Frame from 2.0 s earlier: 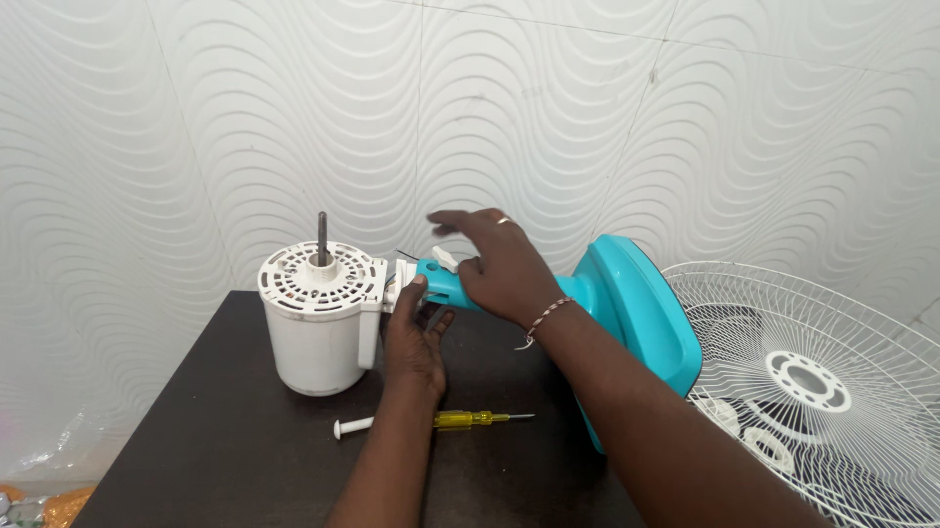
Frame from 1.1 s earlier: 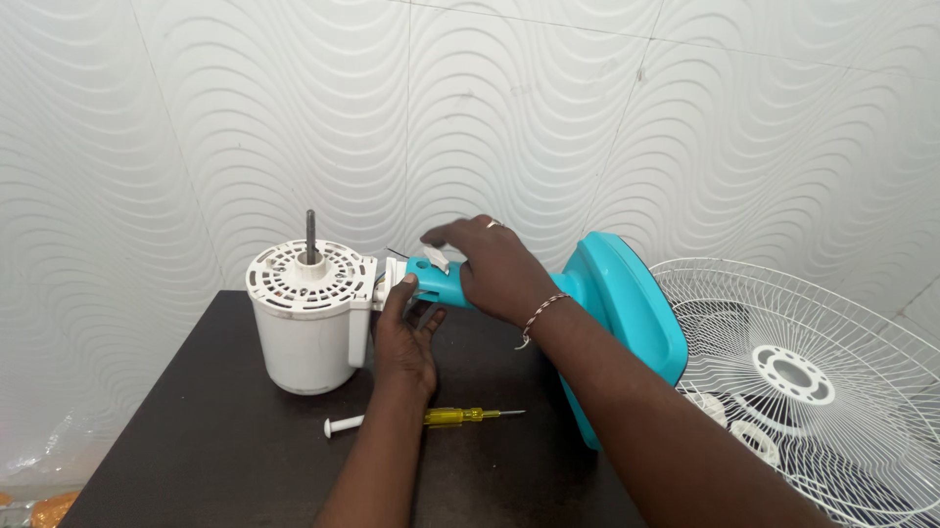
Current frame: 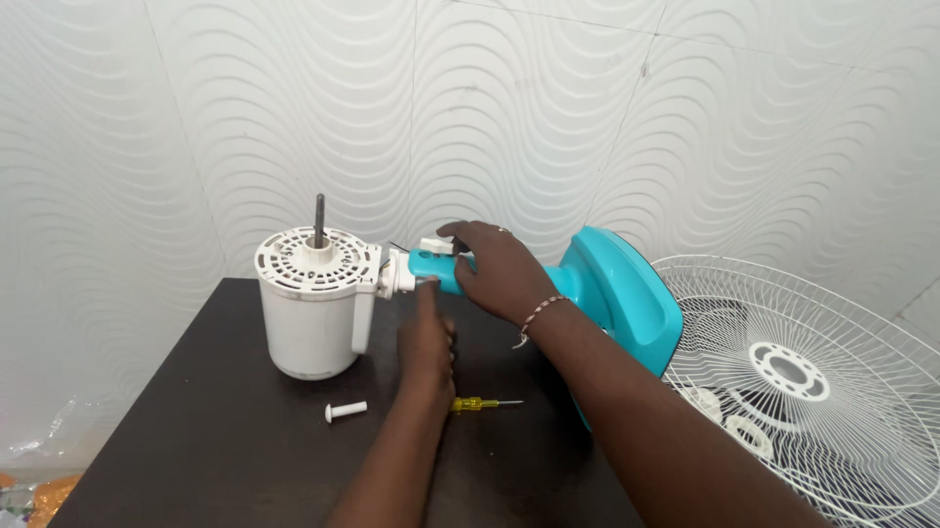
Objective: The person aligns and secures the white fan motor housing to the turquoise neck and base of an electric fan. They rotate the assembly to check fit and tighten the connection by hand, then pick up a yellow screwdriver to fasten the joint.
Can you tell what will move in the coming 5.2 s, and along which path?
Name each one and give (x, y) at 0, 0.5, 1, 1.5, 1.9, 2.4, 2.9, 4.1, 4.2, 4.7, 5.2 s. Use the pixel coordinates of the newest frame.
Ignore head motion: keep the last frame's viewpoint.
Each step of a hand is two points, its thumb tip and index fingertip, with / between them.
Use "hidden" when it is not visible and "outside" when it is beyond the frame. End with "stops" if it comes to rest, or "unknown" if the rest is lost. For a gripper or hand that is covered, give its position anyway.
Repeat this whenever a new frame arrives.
left hand: (431, 282)/(444, 326) (453, 280)/(447, 242) (458, 291)/(432, 254) (458, 289)/(439, 244) (458, 291)/(436, 249) (455, 297)/(427, 249) (460, 291)/(429, 259) (470, 289)/(431, 253) (468, 295)/(439, 262) (470, 301)/(435, 261) (466, 292)/(436, 251)
right hand: (461, 262)/(444, 234) (464, 264)/(453, 250) (465, 273)/(437, 225) (467, 273)/(451, 253) (467, 273)/(458, 263) (479, 274)/(464, 227) (466, 277)/(450, 225) (467, 287)/(439, 239) (467, 282)/(447, 227) (466, 287)/(442, 225) (467, 286)/(453, 225)

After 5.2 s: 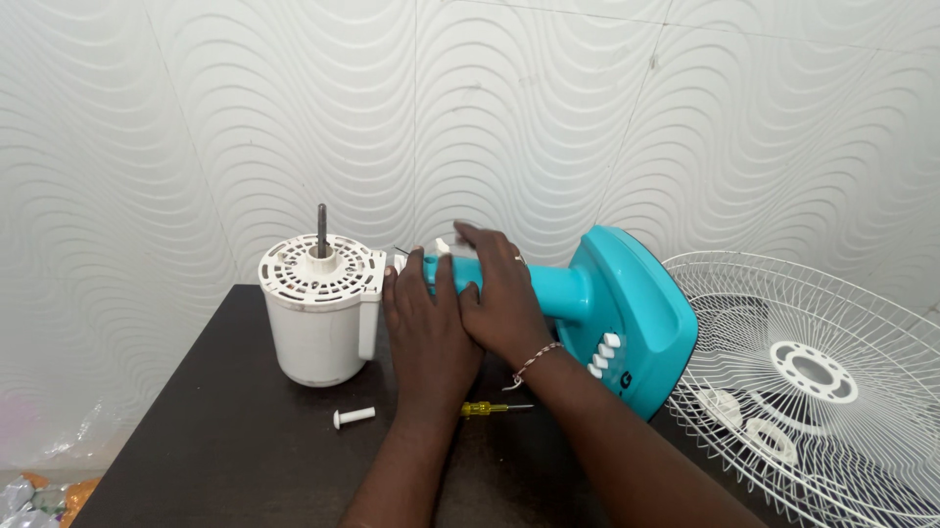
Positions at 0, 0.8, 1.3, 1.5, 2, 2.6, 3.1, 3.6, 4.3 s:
left hand: (471, 294)/(440, 253) (476, 303)/(434, 259) (468, 299)/(435, 255) (469, 296)/(438, 255) (466, 298)/(441, 254) (441, 272)/(441, 262) (436, 267)/(451, 252) (443, 267)/(443, 254) (418, 251)/(429, 226)
right hand: (473, 288)/(457, 226) (473, 300)/(443, 237) (469, 297)/(446, 238) (468, 295)/(447, 245) (479, 304)/(465, 259) (469, 326)/(463, 272) (469, 322)/(458, 273) stops

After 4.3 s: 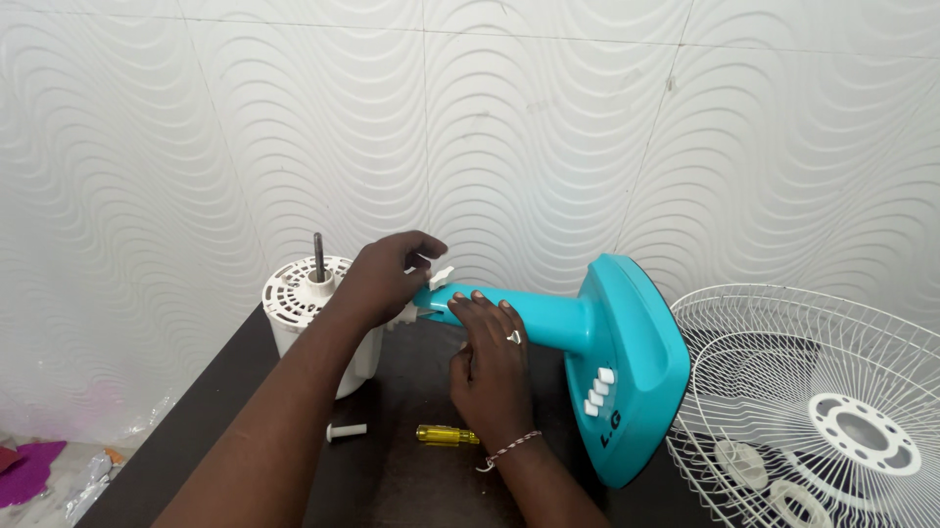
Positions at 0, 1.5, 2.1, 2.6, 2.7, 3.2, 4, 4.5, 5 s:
left hand: (427, 273)/(440, 249) (429, 266)/(436, 263) (450, 281)/(445, 261) (452, 271)/(437, 255) (460, 277)/(436, 268) (461, 283)/(450, 279) (454, 286)/(451, 273) (453, 288)/(437, 259) (435, 283)/(451, 258)

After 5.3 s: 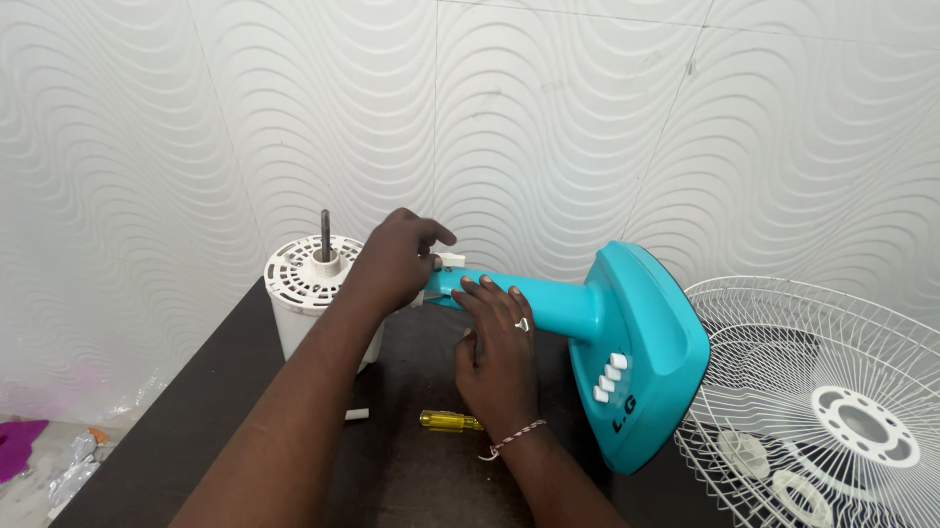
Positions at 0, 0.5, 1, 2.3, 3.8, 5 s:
turquoise fan body with white motor: (515, 299) (515, 299) (518, 300) (512, 301) (505, 306) (506, 321)
white wing knob: (449, 261) (443, 255) (449, 259) (410, 257) (376, 246) (259, 516)
left hand: (436, 265)/(449, 243) (455, 271)/(455, 259) (443, 270)/(453, 253) (418, 246)/(435, 231) (419, 255)/(437, 237) (318, 323)/(307, 304)
right hand: (471, 334)/(456, 295) (470, 333)/(457, 294) (472, 333)/(459, 293) (451, 261)/(464, 266) (437, 266)/(468, 256) (447, 346)/(465, 285)

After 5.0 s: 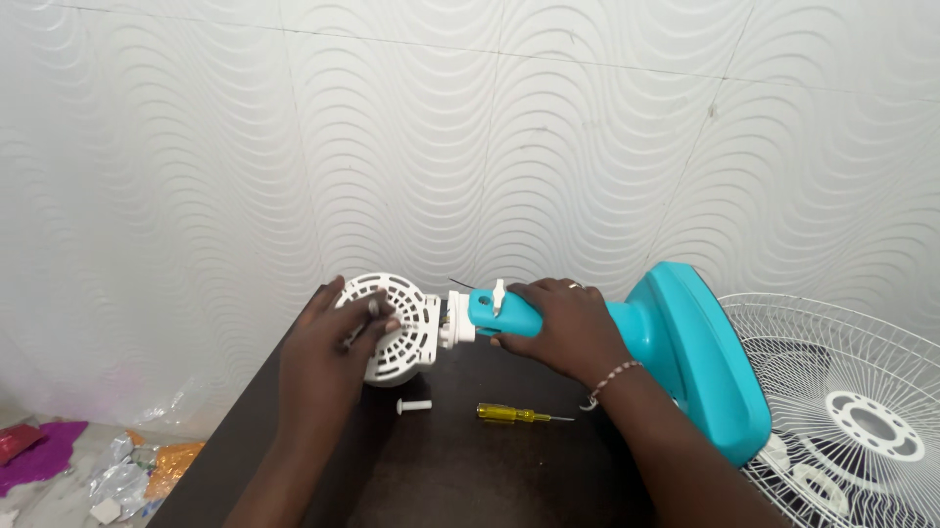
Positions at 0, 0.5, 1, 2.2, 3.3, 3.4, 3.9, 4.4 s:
turquoise fan body with white motor: (555, 323) (550, 363) (540, 364) (540, 376) (544, 393) (542, 396) (539, 422) (534, 402)
left hand: (393, 322)/(382, 305) (347, 446)/(365, 414) (338, 468)/(352, 443) (344, 481)/(348, 451) (358, 472)/(355, 456) (355, 471)/(351, 450) (353, 480)/(342, 458) (334, 456)/(310, 436)
right hand: (498, 345)/(512, 291) (497, 395)/(503, 321) (492, 400)/(490, 332) (492, 410)/(483, 356) (495, 429)/(497, 353) (495, 437)/(496, 356) (605, 401)/(617, 334) (751, 390)/(687, 359)

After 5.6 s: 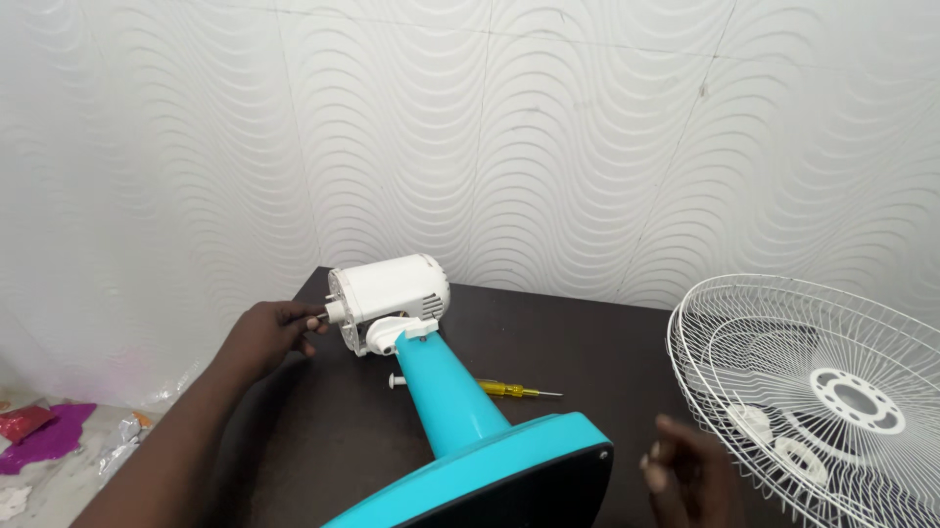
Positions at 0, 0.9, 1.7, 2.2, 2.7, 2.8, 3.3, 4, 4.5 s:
turquoise fan body with white motor: (448, 396) (449, 386) (425, 380) (379, 375) (387, 370) (386, 369) (396, 348) (406, 316) (403, 321)
right hand: (652, 459)/(665, 419) (415, 257)/(433, 238) (427, 265)/(442, 240) (448, 269)/(471, 249) (507, 298)/(536, 282) (514, 304)/(547, 288) (541, 318)/(585, 309) (545, 322)/(601, 318) (553, 317)/(604, 312)

